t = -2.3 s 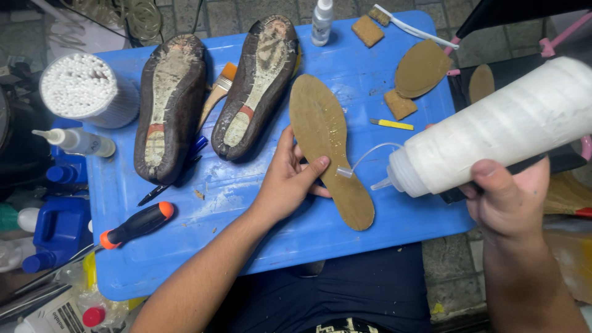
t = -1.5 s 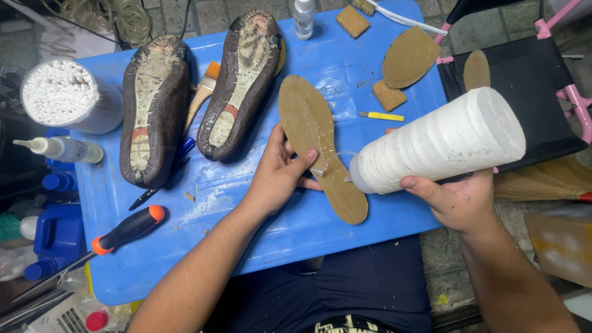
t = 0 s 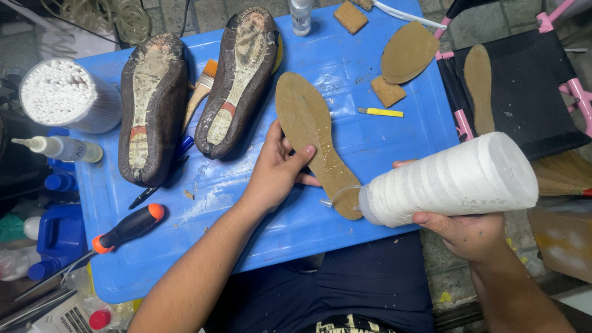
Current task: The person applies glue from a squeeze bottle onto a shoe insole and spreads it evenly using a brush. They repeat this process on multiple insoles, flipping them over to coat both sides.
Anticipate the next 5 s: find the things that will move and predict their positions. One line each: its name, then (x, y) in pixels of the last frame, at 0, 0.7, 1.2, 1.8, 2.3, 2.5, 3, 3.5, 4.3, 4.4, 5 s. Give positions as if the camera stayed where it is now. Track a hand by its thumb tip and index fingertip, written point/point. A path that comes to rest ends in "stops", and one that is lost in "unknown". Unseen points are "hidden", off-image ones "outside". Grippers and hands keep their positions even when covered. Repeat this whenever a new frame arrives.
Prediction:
tan shoe insole: (318, 145) (319, 145) (319, 145) (279, 166) (272, 178) (282, 172) (299, 167) (298, 168) (298, 162) (291, 161) (272, 168)
large white glue squeeze bottle: (444, 183) (423, 148) (418, 124) (356, 73) (350, 68) (356, 69) stops
black glue brush: hidden (448, 178) (417, 174) (360, 144) (350, 136) (354, 155) (394, 178) (398, 175) (395, 179) (410, 166) (405, 165)
left hand: (311, 147)/(299, 114) (313, 150)/(301, 114) (312, 148)/(301, 112) (281, 189)/(255, 141) (264, 189)/(267, 166) (275, 183)/(280, 162) (296, 180)/(297, 157) (295, 180)/(295, 158) (303, 183)/(296, 158) (299, 184)/(289, 160) (288, 186)/(276, 167)
right hand: (417, 214)/(433, 159) (394, 177)/(413, 128) (433, 126)/(399, 124) (394, 69)/(332, 77) (378, 68)/(323, 83) (381, 84)/(346, 110) (402, 170)/(392, 167) (387, 177)/(388, 169) (390, 178)/(393, 167) (398, 169)/(402, 159) (397, 163)/(404, 156)

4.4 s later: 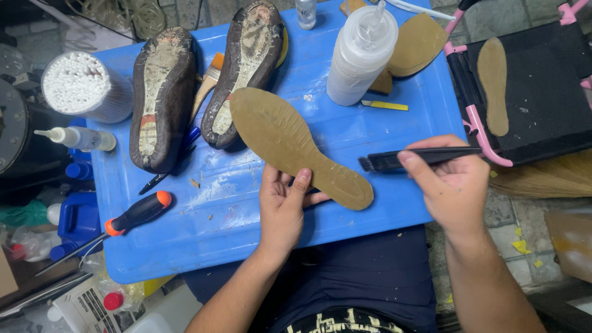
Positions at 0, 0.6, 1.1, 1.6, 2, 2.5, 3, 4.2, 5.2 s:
tan shoe insole: (298, 149) (280, 155) (269, 160) (266, 160) (261, 163) (290, 171) (321, 168) (322, 191) (320, 194)
black glue brush: (418, 157) (413, 157) (435, 160) (430, 159) (430, 158) (371, 174) (394, 142) (371, 115) (365, 113)
left hand: (305, 171)/(297, 147) (295, 172)/(283, 154) (285, 171)/(264, 157) (282, 172)/(260, 159) (276, 173)/(254, 159) (298, 182)/(295, 170) (226, 230)/(272, 186) (275, 123)/(323, 123) (277, 124)/(322, 123)
right hand: (406, 160)/(410, 150) (405, 155)/(413, 148) (425, 155)/(433, 154) (423, 154)/(432, 149) (419, 150)/(429, 145) (364, 166)/(353, 171) (389, 132)/(379, 138) (359, 119)/(357, 108) (356, 109)/(360, 98)

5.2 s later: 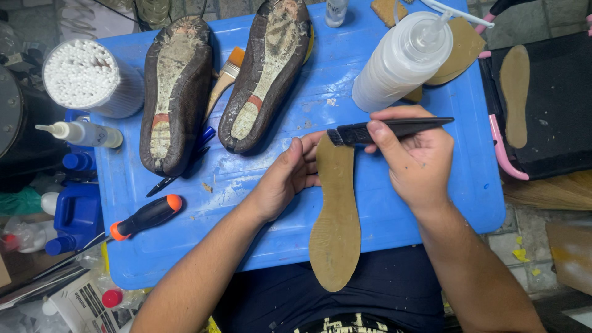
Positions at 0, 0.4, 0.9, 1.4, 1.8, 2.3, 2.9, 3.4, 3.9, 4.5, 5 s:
tan shoe insole: (336, 211) (334, 210) (334, 211) (332, 211) (331, 211) (328, 189) (323, 186) (322, 180) stops
large white glue squeeze bottle: (400, 63) (400, 63) (400, 63) (400, 63) (400, 63) (400, 63) (398, 83) (433, 113) (416, 113) (420, 125) (416, 156)
black glue brush: (388, 130) (404, 138) (397, 166) (408, 161) (474, 159) (416, 150) (401, 144) hidden hidden hidden hidden
left hand: (294, 137)/(338, 134) (294, 139)/(334, 133) (295, 141)/(329, 133) (292, 141)/(327, 133) (299, 139)/(325, 142) (298, 143)/(322, 131) (290, 140)/(315, 129) (283, 129)/(321, 134) (276, 123)/(322, 134) stops
right hand: (379, 124)/(383, 113) (393, 133)/(396, 122) (384, 162)/(387, 150) (394, 156)/(397, 146) (497, 139)/(491, 132) (463, 77)/(391, 103) (444, 69)/(400, 74) (406, 149)/(429, 95) (384, 147)/(414, 96) (389, 156)/(421, 106) (388, 183)/(415, 129)

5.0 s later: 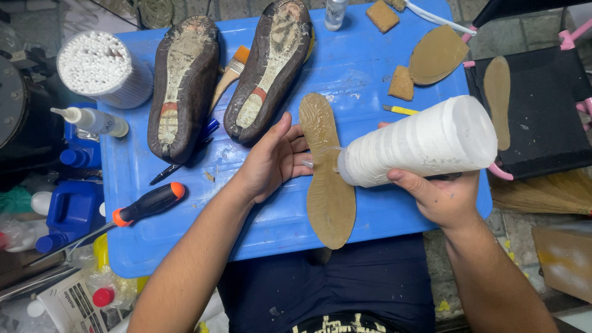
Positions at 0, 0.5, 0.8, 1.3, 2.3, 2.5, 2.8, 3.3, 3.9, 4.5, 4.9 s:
large white glue squeeze bottle: (416, 144) (427, 140) (431, 169) (430, 201) (402, 153) (388, 133) (376, 71) (393, 62) stops
black glue brush: hidden hidden hidden hidden (412, 197) (397, 185) (374, 144) (384, 159) (391, 140) (387, 128) (389, 143)
left hand: (285, 113)/(326, 127) (286, 115)/(327, 128) (288, 115)/(327, 129) (289, 116)/(328, 129) (288, 118)/(329, 128) (286, 117)/(329, 125) (287, 115)/(327, 128) (288, 116)/(321, 123) (295, 122)/(319, 129) (305, 128)/(321, 124) (304, 128)/(321, 125)
right hand: (390, 171)/(414, 121) (399, 169)/(424, 121) (406, 194)/(426, 142) (409, 225)/(424, 177) (429, 144)/(397, 151) (429, 117)/(392, 124) (404, 72)/(354, 72) (417, 86)/(362, 98) (377, 143)/(383, 133) (374, 128)/(379, 121) (372, 144)/(377, 136)

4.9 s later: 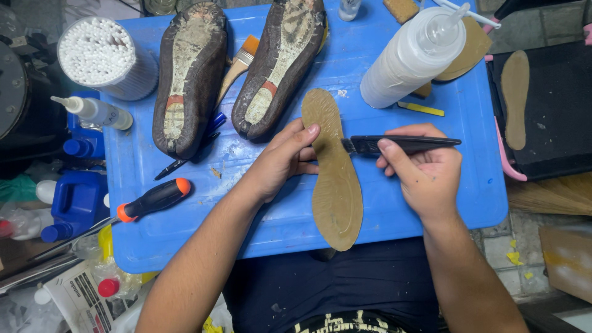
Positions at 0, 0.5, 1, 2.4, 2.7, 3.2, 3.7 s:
tan shoe insole: (333, 170) (333, 170) (331, 166) (313, 150) (284, 174) (275, 190) (275, 194)
black glue brush: (401, 144) (389, 162) (409, 161) (440, 181) (407, 187) (384, 180) (382, 176)
left hand: (313, 127)/(329, 122) (310, 125)/(329, 119) (308, 125)/(327, 117) (310, 152)/(293, 95) (282, 192)/(240, 133) (263, 204)/(221, 158) (249, 205)/(219, 169)
right hand: (383, 145)/(388, 136) (383, 157)/(388, 149) (394, 160)/(399, 152) (435, 178)/(438, 171) (398, 186)/(400, 177) (371, 183)/(372, 172) (369, 179)/(371, 169)

